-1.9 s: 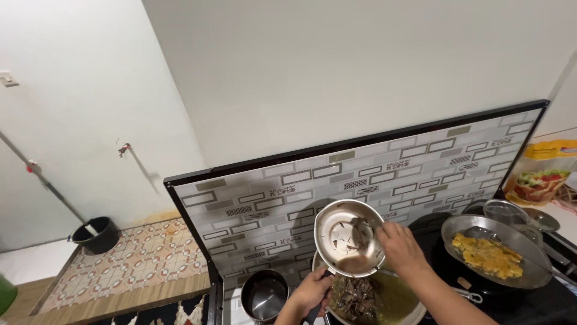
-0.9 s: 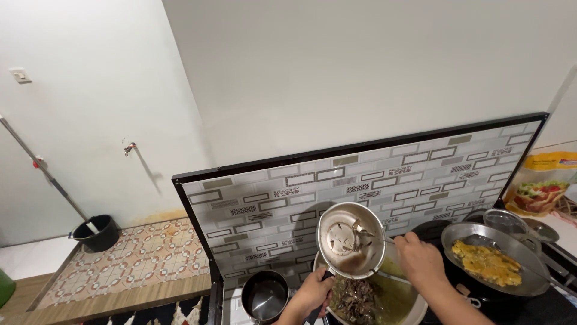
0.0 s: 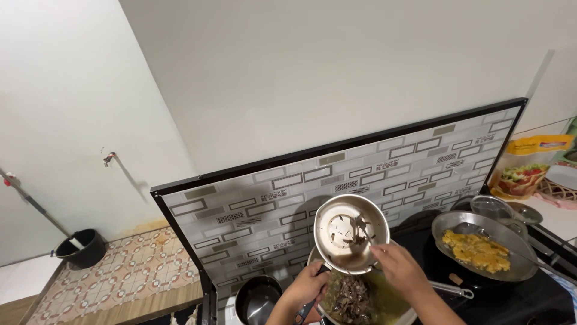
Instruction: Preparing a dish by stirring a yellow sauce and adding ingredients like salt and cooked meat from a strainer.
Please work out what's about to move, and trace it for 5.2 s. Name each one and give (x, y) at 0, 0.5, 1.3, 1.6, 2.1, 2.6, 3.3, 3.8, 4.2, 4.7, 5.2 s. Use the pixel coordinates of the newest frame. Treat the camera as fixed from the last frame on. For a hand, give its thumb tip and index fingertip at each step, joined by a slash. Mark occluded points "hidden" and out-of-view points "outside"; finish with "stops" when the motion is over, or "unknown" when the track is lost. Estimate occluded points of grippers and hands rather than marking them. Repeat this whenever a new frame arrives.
steel strainer pot with black handle: (351, 234) (348, 226) (354, 229) (354, 229) (356, 227) (360, 223) (352, 227) stops
metal fork: (368, 237) (360, 251) (349, 247) (351, 250) (355, 240) (349, 252) (371, 267) (365, 258) (365, 259) (363, 259) (380, 254)
left hand: (329, 275)/(333, 272) (326, 265)/(329, 263) (327, 268)/(330, 262) (325, 265)/(326, 259) (330, 264)/(331, 259) (343, 263)/(340, 260) (333, 266)/(331, 263) (332, 267)/(330, 265) stops
right hand: (384, 259)/(371, 246) (371, 267)/(364, 260) (364, 266)/(355, 258) (361, 266)/(354, 260) (365, 253)/(364, 245) (364, 259)/(360, 255) (385, 270)/(380, 270) (379, 276)/(372, 268) (371, 280)/(370, 267) (377, 281)/(372, 267) (393, 266)/(391, 261)

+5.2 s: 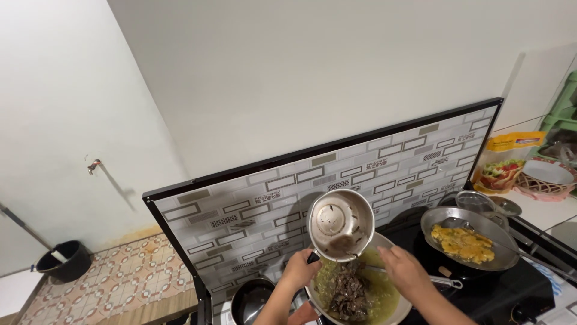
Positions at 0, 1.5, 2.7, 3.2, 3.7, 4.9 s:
metal fork: (371, 247) (378, 258) (375, 261) (362, 247) (380, 259) (380, 252)
right hand: (383, 259)/(381, 254) (400, 257)/(396, 253) (395, 257)/(389, 255) (373, 231)/(370, 232) (400, 244)/(398, 247) (408, 250)/(406, 251)

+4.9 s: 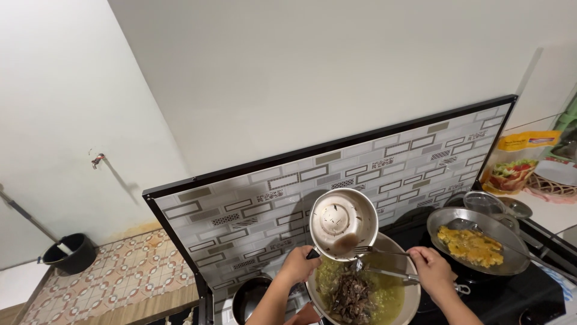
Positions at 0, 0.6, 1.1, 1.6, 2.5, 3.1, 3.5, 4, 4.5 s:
metal fork: (383, 252) (384, 265) (385, 263) (364, 251) (365, 256) (374, 258) (384, 270) (369, 276) (371, 249)
left hand: (321, 260)/(318, 261) (321, 262)/(321, 258) (323, 261)/(321, 258) (324, 264)/(323, 260) (325, 267)/(323, 264) (323, 266)/(320, 266) (322, 267)/(322, 260) (323, 263)/(322, 263) (328, 273)/(329, 269)
right hand: (412, 251)/(410, 252) (411, 260)/(407, 260) (415, 256)/(411, 257) (383, 253)/(378, 247) (393, 254)/(393, 256) (395, 254)/(394, 252) (408, 264)/(407, 265) (395, 279)/(392, 274) (408, 259)/(405, 255)

